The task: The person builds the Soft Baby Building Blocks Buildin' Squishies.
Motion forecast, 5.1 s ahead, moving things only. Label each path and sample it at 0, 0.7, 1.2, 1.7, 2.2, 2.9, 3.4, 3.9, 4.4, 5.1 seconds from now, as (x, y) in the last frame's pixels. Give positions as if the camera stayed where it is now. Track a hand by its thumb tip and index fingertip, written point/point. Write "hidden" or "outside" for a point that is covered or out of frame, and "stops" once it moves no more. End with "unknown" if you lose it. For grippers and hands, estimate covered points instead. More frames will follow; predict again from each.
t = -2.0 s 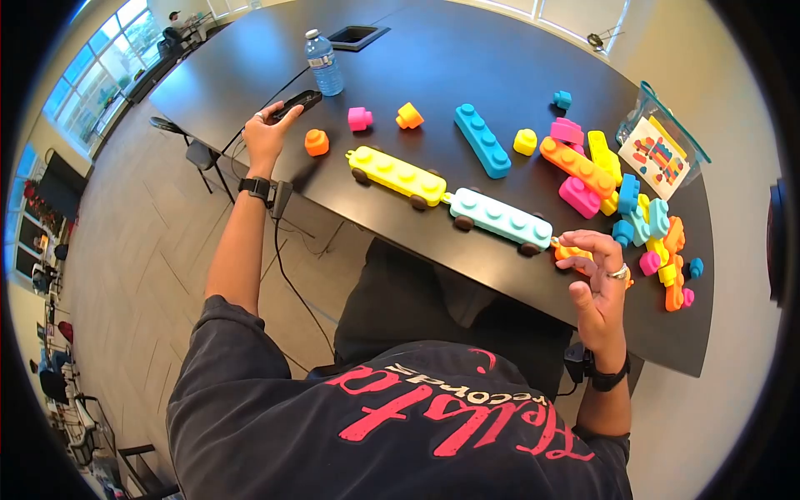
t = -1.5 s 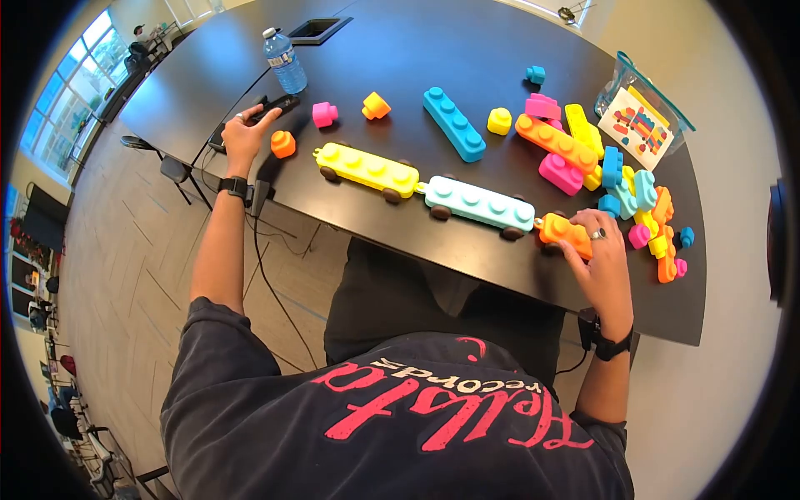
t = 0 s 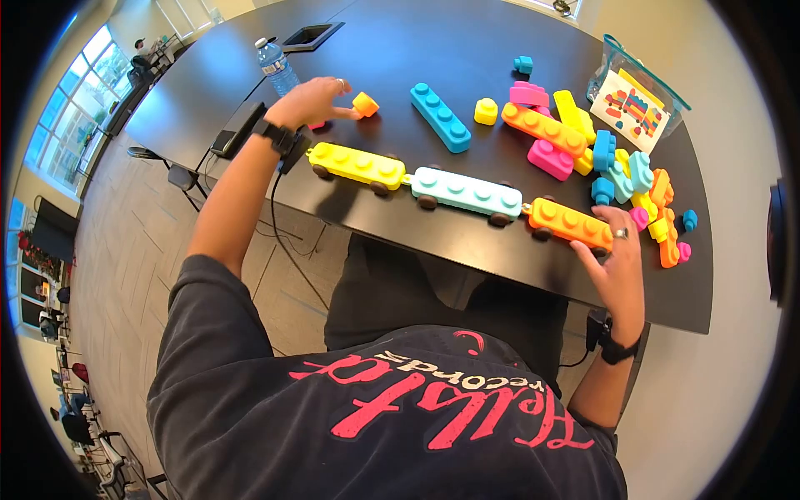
yellow wheeled train base: (356, 166) (368, 166) (377, 170) (361, 168) (361, 168) (361, 168) (361, 168) (374, 171) (390, 172) (390, 172)
light blue wheeled train base: (466, 194) (475, 194) (472, 193) (506, 196) stops
orange wheeled train base: (571, 224) (593, 234) (593, 234) (571, 223) (579, 229) (589, 232) stops
small pink block: (316, 125) (316, 125) (316, 125) (316, 125) (316, 125) (326, 112) (327, 152) (340, 155) stops
left hand: (349, 110)/(342, 84) (386, 193)/(377, 151) (399, 198)/(389, 153) (450, 209)/(459, 156) (458, 194)/(463, 141) (321, 119)/(328, 91) (323, 159)/(335, 133) (332, 167)/(348, 134) (346, 178)/(333, 113) (357, 187)/(323, 124)
right hand: (583, 235)/(599, 211) (495, 215)/(507, 183) (493, 216)/(481, 173) (561, 239)/(571, 192) (578, 253)/(590, 194) (605, 255)/(618, 226) (457, 222)/(460, 178) (417, 188)/(399, 162) (580, 214)/(596, 177) (655, 211)/(672, 198)

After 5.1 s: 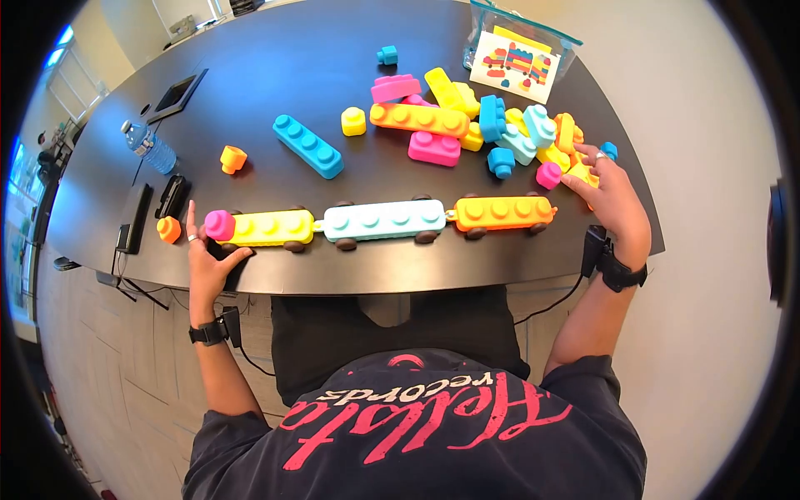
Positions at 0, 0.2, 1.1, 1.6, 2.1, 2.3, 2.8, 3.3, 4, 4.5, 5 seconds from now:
yellow wheeled train base: (264, 229) (264, 229) (264, 229) (264, 229) (253, 244) (251, 245) (266, 244) stops
long pink three-stud block: (395, 87) (395, 87) (385, 89) (260, 145) (255, 223) (256, 222) (262, 226) (271, 225) (268, 238) (275, 223) (278, 221)
small yellow block: (354, 121) (354, 121) (354, 121) (354, 121) (354, 121) (354, 121) (354, 121) (342, 109) (238, 214) (250, 207) (244, 209)
left hand: (246, 248)/(195, 197) (248, 247)/(197, 196) (248, 243)/(196, 195) (250, 245)/(217, 202) (245, 242)/(222, 213) (246, 244)/(226, 216) stops
right hand: (563, 171)/(579, 147) (551, 173)/(561, 143) (407, 88)/(371, 75) (266, 164)/(272, 127) (264, 234)/(250, 197) (265, 232)/(253, 198) (251, 234)/(256, 187) (340, 115)/(343, 96) (237, 225)/(236, 199) (249, 156)/(269, 111) (484, 74)/(490, 53)

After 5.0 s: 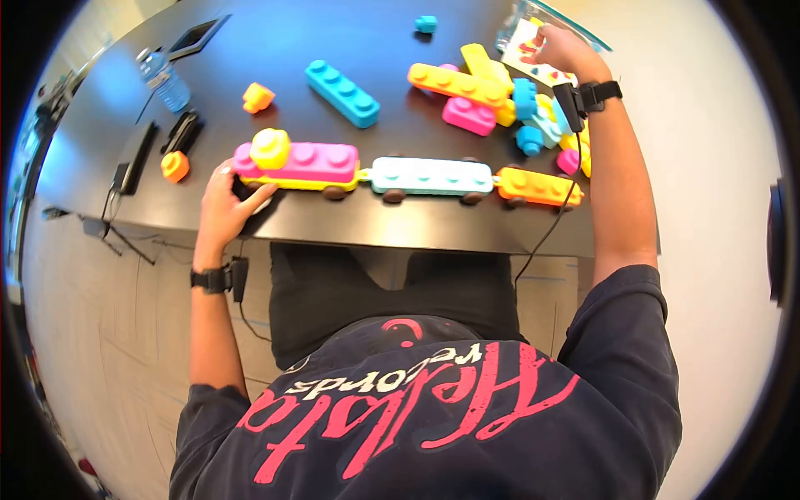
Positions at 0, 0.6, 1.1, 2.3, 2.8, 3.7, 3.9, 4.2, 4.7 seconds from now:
long pink three-stud block: (314, 161) (314, 163) (316, 162) (288, 172) (303, 174) stops
light blue two-stud block: (546, 127) (545, 120) (548, 113) (304, 146) (319, 150) (318, 153) (320, 153) stops
light blue two-stud block: (569, 111) (569, 111) (569, 111) (569, 111) (569, 111) (573, 108) (573, 108) (586, 98) (564, 103)
right hand: (530, 59)/(537, 42) (542, 124)/(548, 113) (547, 121)/(555, 107) (314, 167)/(315, 124) (332, 174)/(325, 96) (571, 115)/(583, 99) (570, 118)/(581, 102) (589, 118)/(597, 89) (565, 127)/(579, 92)

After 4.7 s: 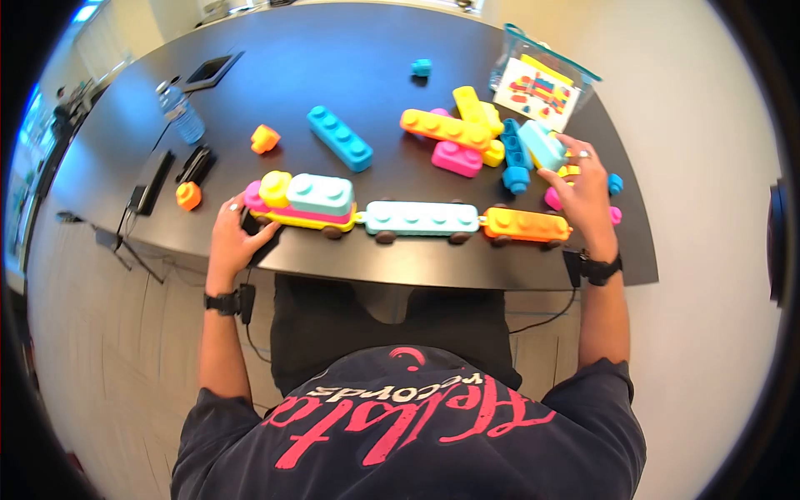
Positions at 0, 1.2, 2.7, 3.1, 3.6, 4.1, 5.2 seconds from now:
light blue two-stud block: (320, 194) (323, 194) (312, 198) (299, 206) (322, 205) stops
light blue two-stud block: (542, 145) (393, 172) stops
long orange four-stud block: (445, 129) (442, 127) (393, 125) stops
small orange block: hidden hidden (314, 163) (302, 179) (304, 181) (304, 181) (340, 179)
small orange block: (264, 139) (264, 139) (264, 139) (264, 139) (264, 139) (266, 138) (302, 183)
left hand: (273, 221)/(254, 186) (275, 222)/(255, 191) (275, 221)/(254, 190) (273, 221)/(254, 190) (266, 235)/(251, 177) (267, 150)/(277, 130) (313, 218)/(304, 166)
right hand: (543, 168)/(557, 133) (485, 149)/(478, 114) (321, 180)/(321, 139) (304, 195)/(309, 163) (300, 198)/(298, 137) (416, 166)/(420, 136) (337, 197)/(329, 151)

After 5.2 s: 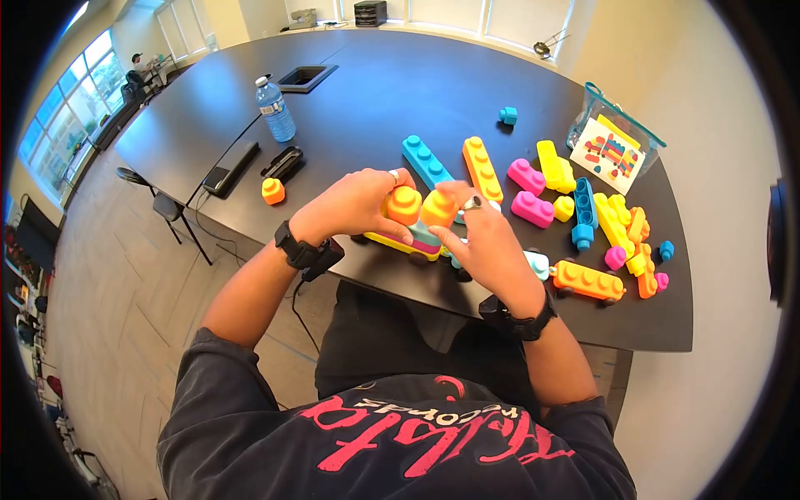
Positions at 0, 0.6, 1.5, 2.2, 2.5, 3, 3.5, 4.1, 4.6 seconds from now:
orange wheeled train base: (589, 280) (589, 280) (589, 280) (589, 280) (589, 280) (597, 277) (598, 276) (592, 274) (620, 281)
long pink three-stud block: (421, 246) (421, 246) (421, 246) (420, 244) (419, 244) (419, 243) (418, 243) (399, 236) (394, 234)
small yellow block: (376, 204) (376, 204) (376, 204) (376, 204) (376, 204) (376, 204) (376, 204) (376, 204) (361, 197)
light blue two-stud block: (425, 234) (425, 234) (425, 234) (426, 234) (427, 234) (427, 234) (425, 235) (409, 229) (400, 228)
small orange block: (438, 209) (431, 217) (424, 213) (412, 213) (415, 214) (416, 215) (414, 215) (412, 212) (407, 210)
small orange block: (404, 205) (403, 205) (397, 199) (389, 202) (391, 202) (393, 203) (392, 202) (384, 200) (380, 197)
left hand: (408, 239)/(406, 190) (405, 229)/(406, 201) (406, 229)/(407, 200) (414, 234)/(392, 192) (417, 236)/(392, 188) (418, 234)/(392, 191) (412, 237)/(397, 179) (382, 244)/(353, 161) (363, 225)/(324, 164)
right hand: (438, 224)/(439, 181) (435, 232)/(430, 190) (435, 233)/(435, 191) (421, 251)/(430, 224) (429, 255)/(429, 213) (558, 278)/(567, 238) (563, 282)/(577, 246) (579, 289)/(594, 252) (538, 227)/(533, 197)

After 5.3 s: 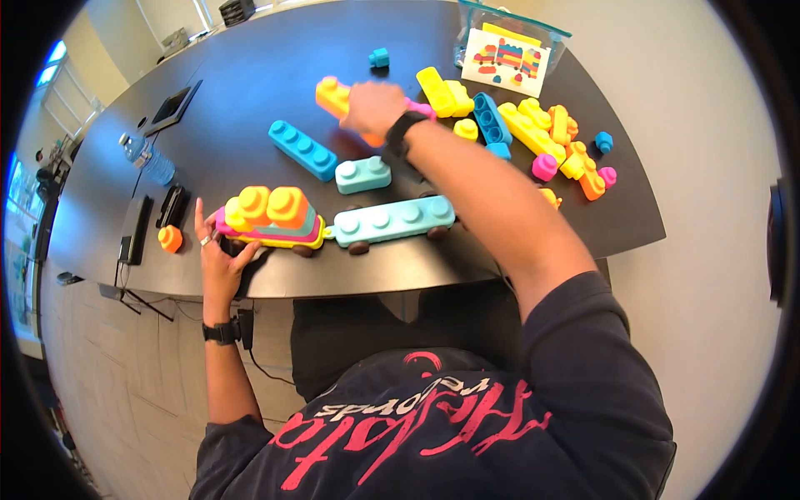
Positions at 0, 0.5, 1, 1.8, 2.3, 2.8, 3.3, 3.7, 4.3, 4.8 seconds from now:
yellow wheeled train base: (276, 242) (272, 248) (270, 251) (285, 259) (285, 259) (285, 259) (296, 260) (300, 250) (298, 245) (302, 243)
long orange four-stud block: (346, 107) (389, 206) (386, 209) stops
small teal block: (499, 151) (499, 151) (499, 151) (499, 151) (499, 151) (494, 149) (341, 209) (338, 219) (342, 211) (342, 211)
left hand: (257, 239)/(201, 195) (258, 237)/(205, 196) (256, 237)/(209, 195) (238, 232)/(201, 198) (188, 202)/(175, 186) (308, 241)/(297, 213) (305, 234)/(282, 175) (301, 226)/(281, 179) stops
right hand: (349, 115)/(358, 104) (430, 214)/(405, 184) (421, 213)/(387, 187) (428, 195)/(416, 151) (523, 134)/(513, 103) (493, 161)/(503, 140) (353, 223)/(330, 191) (348, 229)/(325, 194) (519, 110)/(524, 98) (533, 136)/(539, 115)

